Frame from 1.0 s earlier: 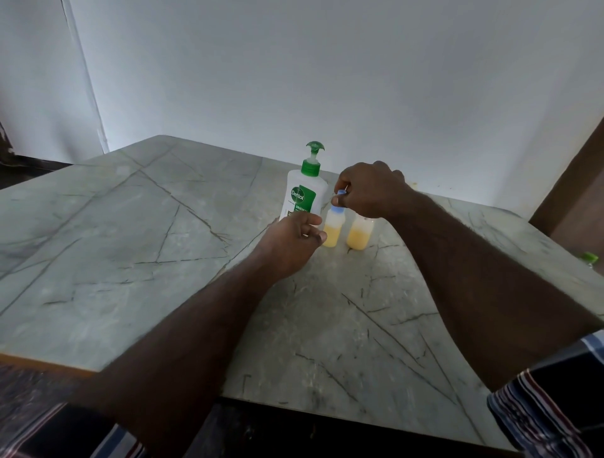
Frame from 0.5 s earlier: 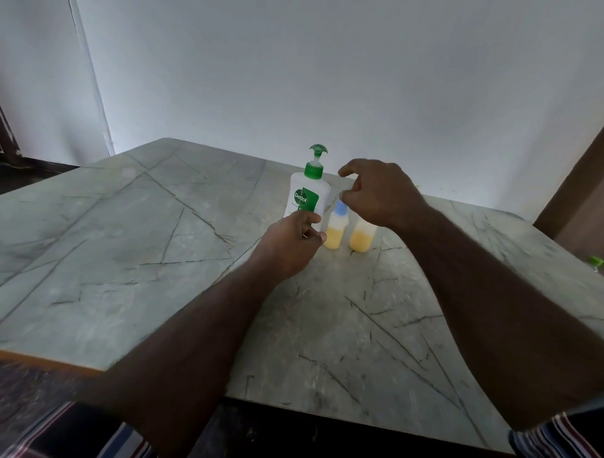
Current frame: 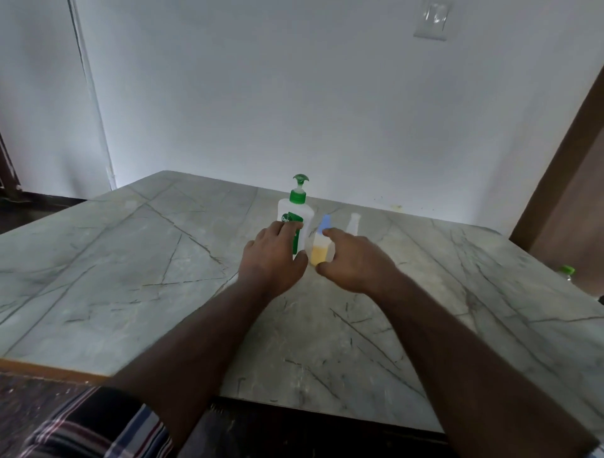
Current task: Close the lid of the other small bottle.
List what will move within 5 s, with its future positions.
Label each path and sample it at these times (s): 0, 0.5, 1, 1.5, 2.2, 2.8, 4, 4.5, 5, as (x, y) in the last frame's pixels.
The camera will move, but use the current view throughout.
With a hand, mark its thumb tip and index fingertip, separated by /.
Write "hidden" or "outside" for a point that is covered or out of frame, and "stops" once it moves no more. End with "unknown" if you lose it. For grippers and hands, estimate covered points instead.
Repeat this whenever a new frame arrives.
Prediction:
white Dettol pump bottle: (294, 216) (294, 216) (294, 216) (294, 216) (294, 216) (325, 235) (286, 212) (285, 214) (285, 218)
small bottle with white cap: (351, 229) (351, 229) (351, 229) (351, 229) (351, 229) (351, 229) (351, 229) (351, 229) (349, 243)
left hand: (306, 250)/(297, 221) (316, 269)/(307, 224) (318, 267)/(308, 219) (324, 243)/(325, 196) (329, 192)/(319, 165) (303, 229)/(293, 230) (294, 218)/(278, 207) (299, 219)/(273, 209) (328, 255)/(317, 245)
right hand: (317, 265)/(323, 232) (339, 261)/(348, 222) (337, 269)/(346, 229) (346, 212)/(348, 186) (376, 161)/(377, 156) (354, 222)/(354, 221) (338, 204)/(328, 195) (364, 213)/(352, 204) (346, 253)/(350, 237)

